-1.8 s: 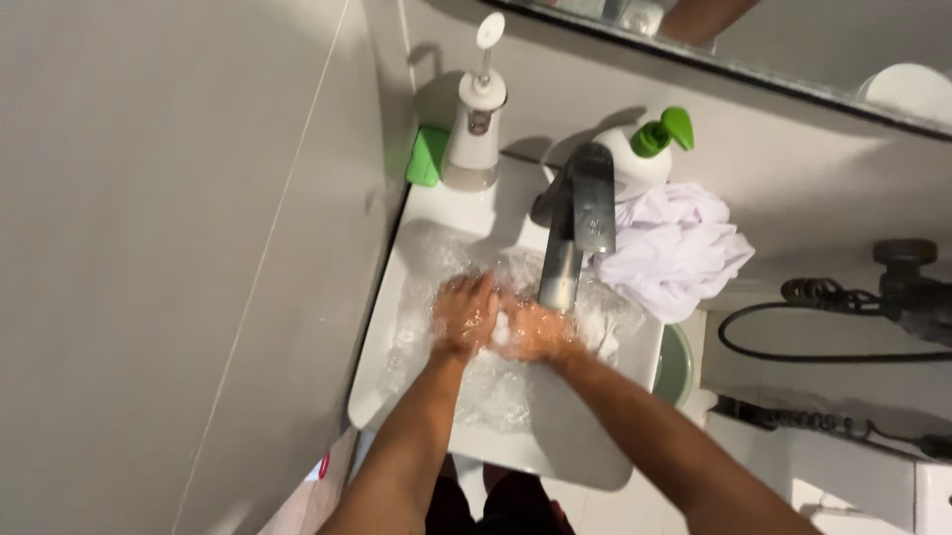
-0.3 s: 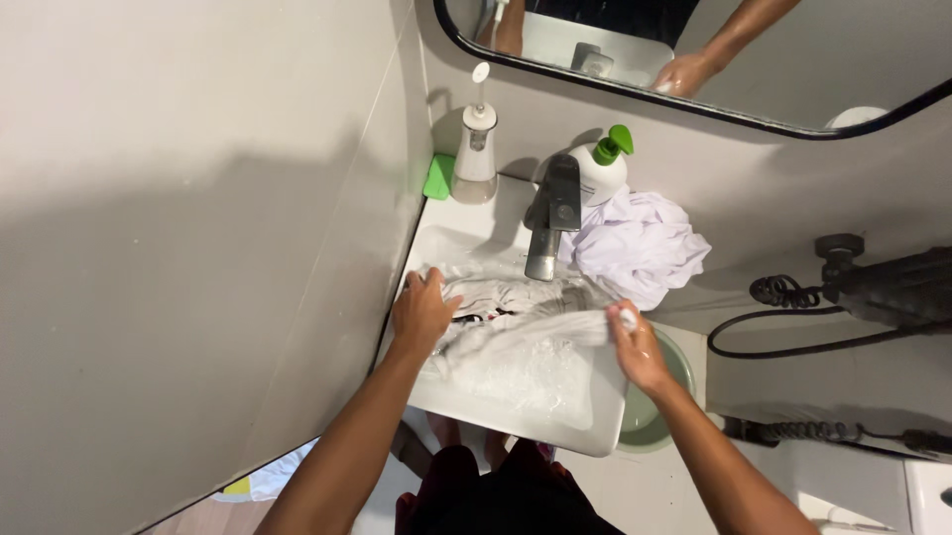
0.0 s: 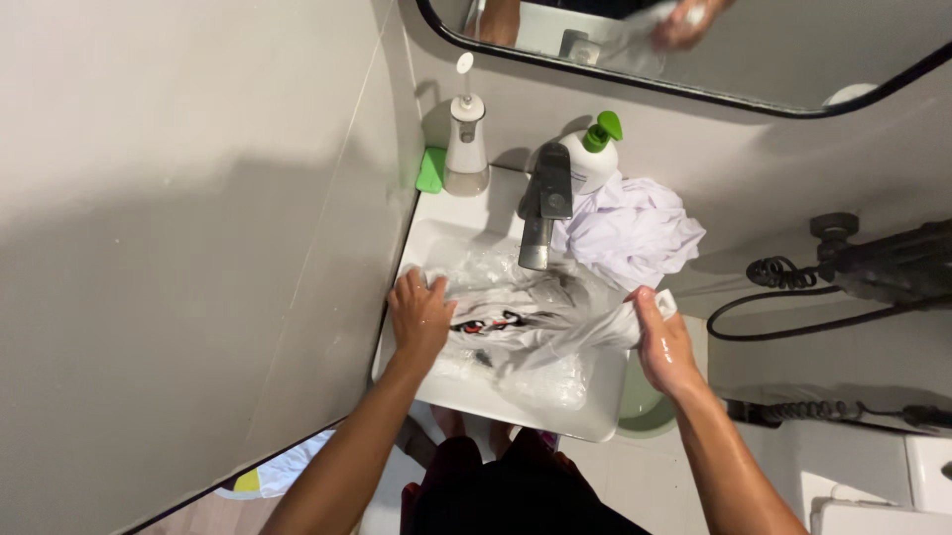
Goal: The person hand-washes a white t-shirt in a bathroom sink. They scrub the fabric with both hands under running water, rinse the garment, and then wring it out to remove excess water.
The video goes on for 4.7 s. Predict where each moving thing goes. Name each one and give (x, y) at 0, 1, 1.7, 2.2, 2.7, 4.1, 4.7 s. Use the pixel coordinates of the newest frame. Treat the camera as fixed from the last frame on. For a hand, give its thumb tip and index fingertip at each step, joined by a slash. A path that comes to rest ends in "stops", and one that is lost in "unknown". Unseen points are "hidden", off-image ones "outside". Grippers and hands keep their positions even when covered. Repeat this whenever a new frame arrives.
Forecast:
white t-shirt: (535, 324) (481, 329) (508, 317) (492, 308) (496, 308) (495, 313) (488, 301)
left hand: (458, 302)/(442, 277) (461, 290)/(460, 311) (456, 284)/(425, 260) (492, 347)/(504, 279) (487, 295)/(489, 295) (472, 365)/(469, 283) (481, 329)/(475, 283)
right hand: (647, 292)/(627, 304) (504, 368)/(513, 331) (578, 294)/(583, 274) (507, 354)/(516, 294) (502, 320)/(507, 287) (500, 350)/(500, 286) (485, 320)/(502, 290)

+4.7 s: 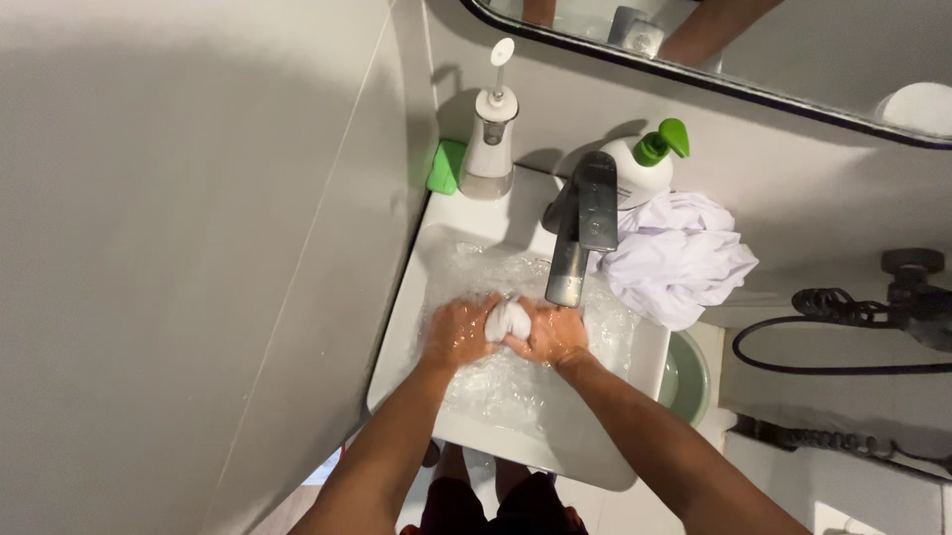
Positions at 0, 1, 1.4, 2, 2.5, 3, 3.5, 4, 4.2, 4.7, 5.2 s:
white t-shirt: (507, 321) (530, 330) (526, 370) (521, 377) (546, 374) (560, 401) (621, 411) (551, 433) (541, 417) (548, 391) (542, 411)
left hand: (499, 352)/(493, 299) (521, 348)/(512, 310) (479, 381)/(476, 328) (529, 391)/(527, 344) (548, 398)/(554, 329) (552, 498)/(551, 345) (576, 433)/(563, 354) (549, 418)/(547, 415) (513, 390)/(560, 371) (509, 395)/(537, 362) (537, 392)/(578, 381)
right hand: (503, 343)/(522, 308) (535, 363)/(548, 316) (596, 396)/(617, 370) (554, 422)/(561, 336) (545, 419)/(554, 332) (620, 422)/(587, 328) (799, 383)/(670, 366) (591, 478)/(521, 436) (534, 463)/(528, 432) (539, 446)/(552, 387) (541, 480)/(523, 410)

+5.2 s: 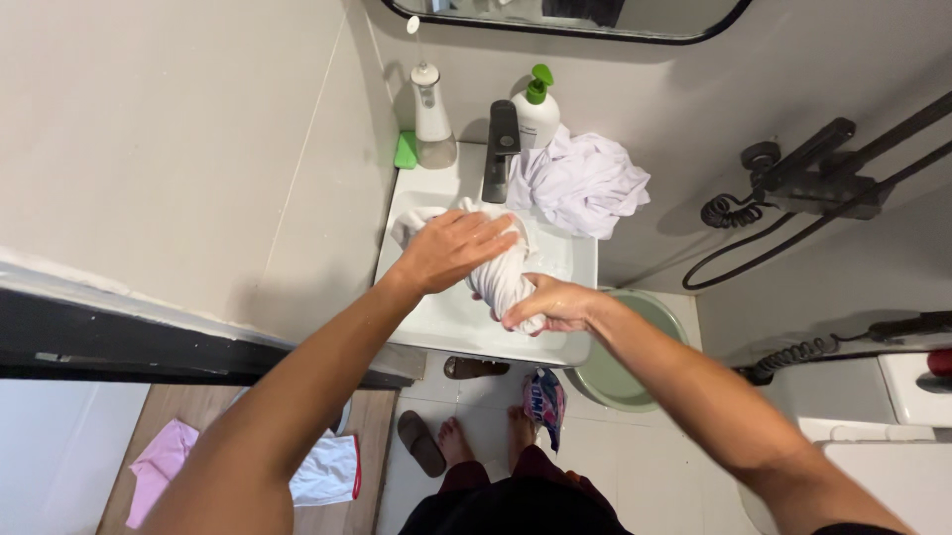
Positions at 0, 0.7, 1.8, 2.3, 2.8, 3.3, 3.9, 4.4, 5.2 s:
white t-shirt: (495, 270) (499, 249) (516, 251) (484, 215) (501, 235) (518, 209) (522, 187) (469, 193) (484, 187)
left hand: (486, 249)/(511, 232) (469, 273)/(482, 240) (547, 272)/(520, 213) (517, 234)/(507, 232) (511, 247)/(509, 205) (533, 237)/(556, 193) (547, 227)/(538, 197) (517, 212)/(492, 182) (534, 204)/(503, 174)
right hand: (505, 320)/(489, 292) (508, 280)/(517, 255) (594, 245)/(529, 234) (544, 244)/(526, 250) (591, 214)/(552, 213) (574, 261)/(489, 246) (500, 287)/(510, 236) (517, 265)/(534, 199) (528, 227)/(549, 214)

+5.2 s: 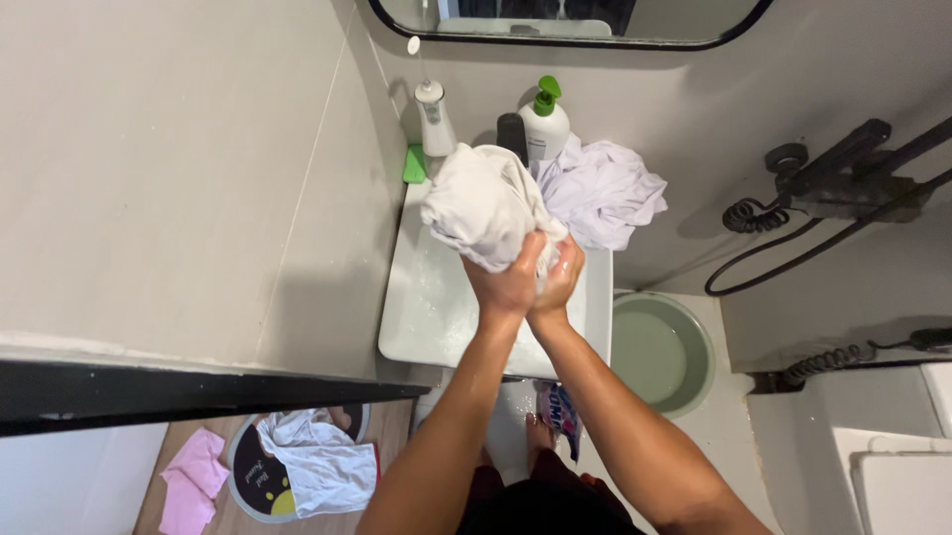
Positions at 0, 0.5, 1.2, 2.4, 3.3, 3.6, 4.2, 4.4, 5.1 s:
white t-shirt: (488, 211) (543, 281) (507, 246) (514, 239) (539, 211) (522, 196) (505, 223) (503, 253) (489, 251)
left hand: (536, 232)/(505, 201) (539, 257)/(534, 248) (507, 244)/(503, 248) (484, 267)/(492, 234) (556, 256)/(557, 221) (549, 225)/(520, 207) (541, 223)/(515, 207) (544, 252)/(526, 223) (532, 253)/(501, 233)
right hand: (534, 249)/(555, 236) (586, 257)/(484, 298) (506, 289)/(512, 266) (522, 277)/(531, 223) (503, 306)/(503, 293) (496, 268)/(510, 237) (527, 277)/(557, 229) (606, 252)/(569, 233) (570, 239)/(552, 240)

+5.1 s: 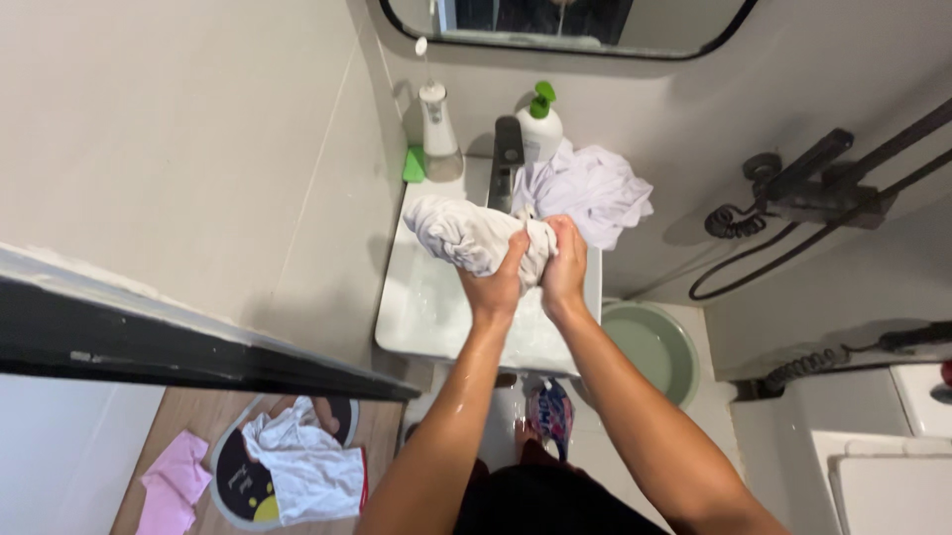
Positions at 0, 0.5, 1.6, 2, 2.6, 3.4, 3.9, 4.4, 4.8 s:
white t-shirt: (483, 238) (533, 267) (479, 213) (513, 217) (529, 223) (504, 179) (475, 222) (498, 233) (495, 222)
left hand: (524, 236)/(494, 219) (552, 246)/(575, 237) (501, 218)/(504, 213) (500, 242)/(495, 219) (540, 241)/(559, 210) (537, 193)/(504, 187) (513, 214)/(499, 197) (553, 239)/(534, 216) (542, 230)/(529, 212)
right hand: (560, 227)/(543, 229) (596, 299)/(485, 304) (509, 267)/(513, 226) (587, 205)/(542, 215) (559, 300)/(508, 283) (509, 252)/(516, 235) (580, 234)/(529, 241) (569, 217)/(546, 211) (560, 219)/(546, 209)

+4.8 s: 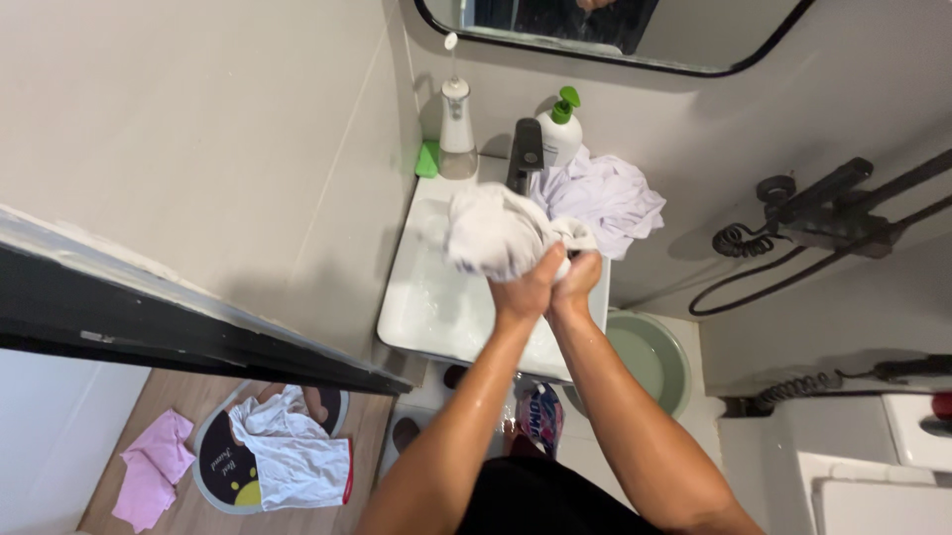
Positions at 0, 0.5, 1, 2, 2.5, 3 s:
white t-shirt: (509, 232) (561, 200) (603, 201) (611, 209) (470, 130) (429, 231)
left hand: (558, 246)/(546, 226) (548, 264)/(571, 232) (587, 268)/(569, 206) (606, 251)/(563, 196) (519, 166)/(492, 135) (470, 240)/(438, 213)
right hand: (575, 234)/(561, 221) (542, 302)/(497, 286) (509, 312)/(498, 285) (526, 257)/(537, 220) (591, 197)/(590, 191) (562, 314)/(567, 321)

